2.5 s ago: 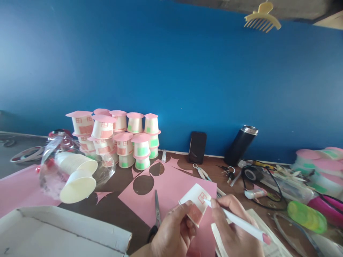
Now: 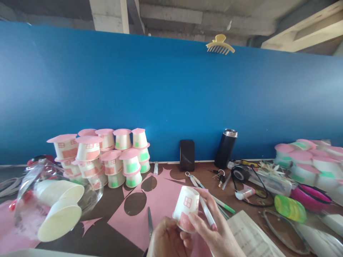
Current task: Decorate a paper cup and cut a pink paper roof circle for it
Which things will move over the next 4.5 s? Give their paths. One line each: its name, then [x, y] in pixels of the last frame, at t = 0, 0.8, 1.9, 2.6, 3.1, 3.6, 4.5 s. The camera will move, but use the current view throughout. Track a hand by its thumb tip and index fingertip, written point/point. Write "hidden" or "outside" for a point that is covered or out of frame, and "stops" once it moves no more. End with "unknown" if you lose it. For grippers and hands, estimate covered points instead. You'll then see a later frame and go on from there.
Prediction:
white paper cup with pink house drawing: [186, 208] [191, 204] [186, 200] [190, 203] [181, 198] [173, 196] [182, 198]
white marker with pink end: [207, 212] [209, 210] [217, 209] [211, 208] [216, 207] [218, 213] [216, 231]
right hand: [193, 209]/[194, 192] [198, 204]/[201, 192] [205, 200]/[207, 184] [200, 205]/[200, 189] [206, 198]/[207, 184] [210, 203]/[206, 186] [196, 219]/[194, 222]

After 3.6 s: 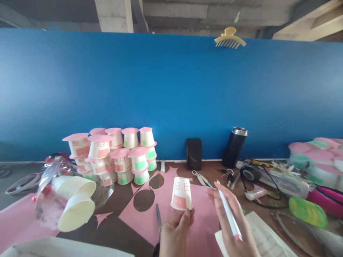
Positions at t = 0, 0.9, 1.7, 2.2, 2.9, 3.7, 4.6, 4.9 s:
white paper cup with pink house drawing: [181, 194] [191, 197] stops
white marker with pink end: [229, 213] [228, 231] [229, 231] [229, 231] [229, 230] [229, 229] stops
left hand: [191, 208]/[191, 207] [194, 209]/[193, 214] [194, 210]/[194, 215] [194, 210]/[196, 215] [194, 210]/[197, 215] [194, 209]/[196, 214] [191, 208]/[192, 212] [190, 208]/[190, 212]
right hand: [220, 202]/[216, 185] [206, 218]/[204, 221] [207, 218]/[206, 224] [207, 218]/[206, 223] [207, 217]/[207, 222] stops

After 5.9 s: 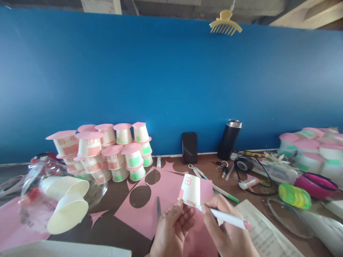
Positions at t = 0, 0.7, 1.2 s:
white paper cup with pink house drawing: [190, 191] [191, 189] [197, 193]
white marker with pink end: [226, 217] [238, 219] [218, 199]
right hand: [204, 206]/[206, 215] [220, 196]/[215, 185] [204, 191]/[204, 185]

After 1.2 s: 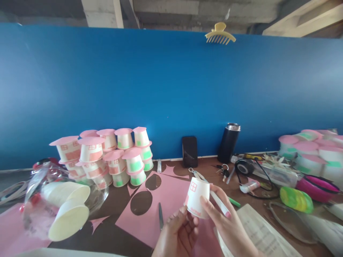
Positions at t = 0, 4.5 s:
white paper cup with pink house drawing: [197, 198] [189, 193]

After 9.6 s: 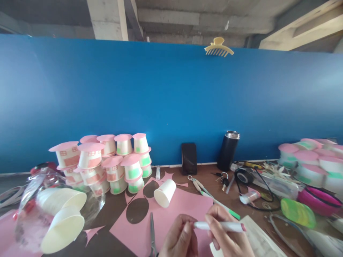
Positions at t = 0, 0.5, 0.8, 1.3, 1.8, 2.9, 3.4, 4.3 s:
white paper cup with pink house drawing: [165, 193] [165, 193] [165, 193] [165, 193] [165, 193] [184, 188] [210, 191] [222, 190]
white marker with pink end: [219, 226] [212, 223] [212, 222] [236, 196] hidden [242, 205] stops
right hand: [206, 212]/[213, 232] [203, 214]/[209, 235] [199, 213]/[204, 233] [230, 181]/[237, 201] [225, 187]/[225, 185] [205, 200]/[198, 202] [217, 193]/[207, 188] [222, 191]/[227, 180]

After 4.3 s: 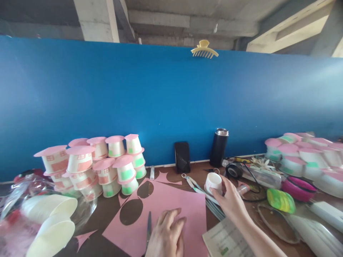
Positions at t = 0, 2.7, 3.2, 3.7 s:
white paper cup with pink house drawing: [213, 185] [238, 175] [209, 193] [200, 199]
pink paper sheet with circle cutouts: [160, 212] hidden hidden [195, 244]
right hand: [213, 186]/[218, 175] [232, 179]/[246, 164] [208, 202]/[217, 178] [201, 207]/[206, 185]

